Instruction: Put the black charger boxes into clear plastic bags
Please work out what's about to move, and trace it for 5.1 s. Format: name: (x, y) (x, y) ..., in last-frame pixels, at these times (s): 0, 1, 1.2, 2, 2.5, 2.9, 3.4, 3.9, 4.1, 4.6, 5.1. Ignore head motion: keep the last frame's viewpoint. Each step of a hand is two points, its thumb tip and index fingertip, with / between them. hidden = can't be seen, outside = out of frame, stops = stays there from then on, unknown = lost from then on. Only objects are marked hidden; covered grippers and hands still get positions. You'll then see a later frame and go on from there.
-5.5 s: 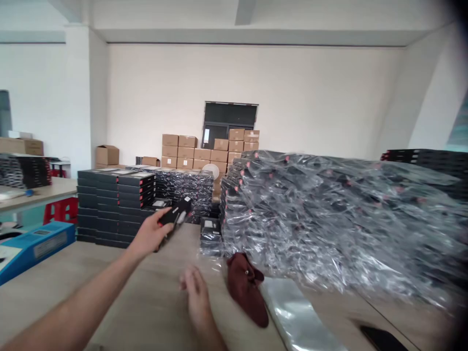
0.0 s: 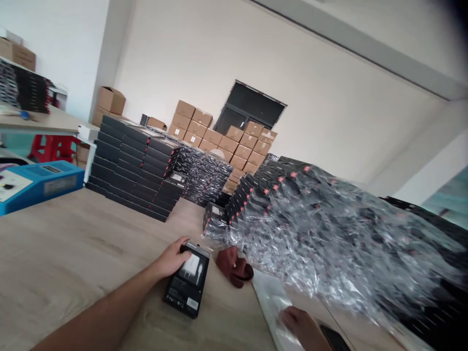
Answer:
black charger box: (188, 279) (184, 293) (184, 294) (185, 283) (184, 280) (184, 277) (183, 281) (184, 286) (188, 286) (183, 290) (184, 292)
clear plastic bag: (276, 310) (202, 248) (205, 251) (206, 242) (204, 240) (205, 238) (203, 244) (202, 243) (223, 242) (219, 243) (213, 240)
left hand: (190, 251)/(192, 238) (199, 261)/(198, 263) (201, 256)/(197, 266) (197, 251)/(186, 255) (197, 251)/(184, 253) (196, 244)/(186, 252) (190, 250)/(186, 253) (192, 253)/(190, 257) (196, 259)/(196, 255) (189, 266)/(195, 258) (195, 269)/(192, 248)
right hand: (280, 307)/(291, 326) (206, 239)/(205, 245) (214, 242)/(212, 245) (203, 257)/(202, 259) (202, 255)/(204, 253) (211, 250)/(210, 256) (215, 250)/(215, 255) (200, 253)/(200, 249) (246, 249)/(245, 246) (215, 251)/(212, 250) (208, 251)/(208, 254)

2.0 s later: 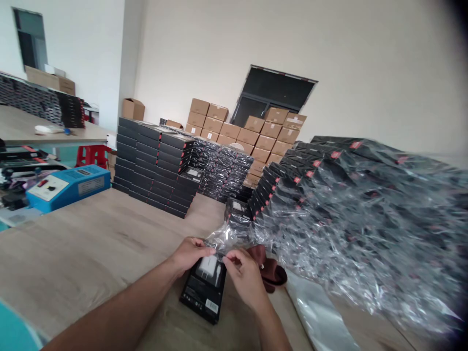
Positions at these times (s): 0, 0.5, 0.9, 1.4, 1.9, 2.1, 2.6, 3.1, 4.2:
black charger box: (205, 285) (205, 282) (205, 278) (204, 282) (205, 288) (210, 288) (203, 292) (205, 294) (203, 287)
clear plastic bag: (225, 240) (222, 238) (224, 236) (221, 242) (221, 242) (245, 241) (241, 242) (233, 238) (225, 241)
left hand: (217, 250)/(206, 254) (217, 250)/(204, 252) (215, 243)/(206, 251) (209, 248)/(206, 252) (212, 252)/(210, 256) (216, 259)/(217, 254) (209, 266)/(216, 258) (215, 270)/(212, 247) (208, 254)/(213, 243)
right hand: (224, 257)/(223, 260) (223, 255)/(225, 253) (233, 250)/(233, 257) (238, 249)/(238, 255) (221, 252)/(221, 248) (276, 250)/(275, 246) (238, 251)/(235, 250) (230, 250)/(231, 254) (235, 253)/(235, 259)

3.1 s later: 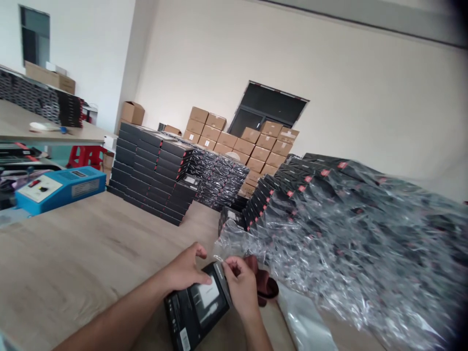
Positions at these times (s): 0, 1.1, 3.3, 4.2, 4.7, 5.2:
black charger box: (197, 307) (196, 299) (212, 275) (224, 285) (248, 273) (242, 250)
clear plastic bag: (229, 250) (220, 252) (225, 232) (224, 287) (238, 288) (238, 266)
left hand: (209, 282)/(207, 257) (202, 265)/(208, 253) (211, 249)/(208, 240) (201, 302)/(208, 289) (204, 310)/(211, 286) (227, 265)/(228, 251)
right hand: (224, 261)/(224, 265) (228, 264)/(228, 270) (238, 258)/(238, 260) (222, 313)/(215, 279) (259, 263)/(255, 262) (260, 264)/(249, 266)

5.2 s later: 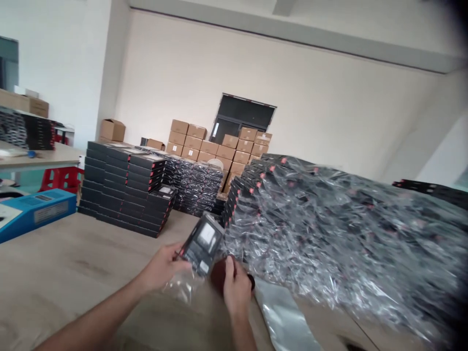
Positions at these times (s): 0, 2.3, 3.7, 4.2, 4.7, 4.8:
black charger box: (203, 245) (210, 215) stops
black charger box: (165, 192) (175, 293) hidden (169, 247) (171, 286) (171, 284)
reddish-brown cloth: (221, 277) (182, 251) (150, 245) (164, 260) (187, 248) (190, 250)
clear plastic bag: (195, 259) (207, 220) stops
left hand: (193, 263)/(197, 250) (178, 250)/(193, 256) unknown
right hand: (229, 258)/(222, 262) (192, 238)/(201, 225) (170, 255)/(178, 234) (182, 262)/(179, 253) (199, 244)/(201, 247) (207, 245)/(208, 241)

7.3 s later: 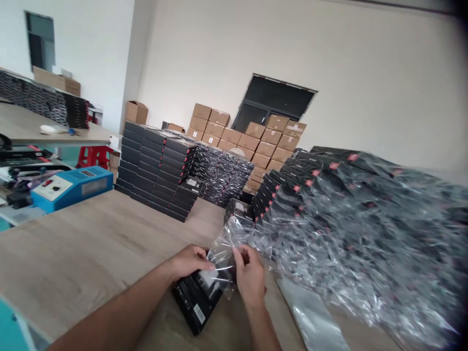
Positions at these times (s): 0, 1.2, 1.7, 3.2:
black charger box: (200, 294) (191, 278) (190, 294) (195, 272)
clear plastic bag: (228, 252) (230, 238) (226, 240) (217, 243)
left hand: (215, 269)/(205, 265) (199, 255)/(204, 242) (201, 268)/(201, 252) (195, 246)/(203, 239)
right hand: (236, 249)/(237, 250) (235, 256)/(234, 257) (226, 256)/(226, 256) (227, 254)/(225, 256)

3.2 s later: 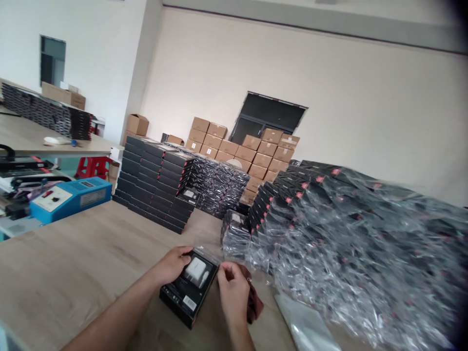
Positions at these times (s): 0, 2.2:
black charger box: (190, 286) (222, 271)
clear plastic bag: (211, 253) (209, 295)
left hand: (191, 258)/(199, 251) (211, 307)/(220, 275)
right hand: (222, 266)/(220, 268) (245, 262)/(235, 262)

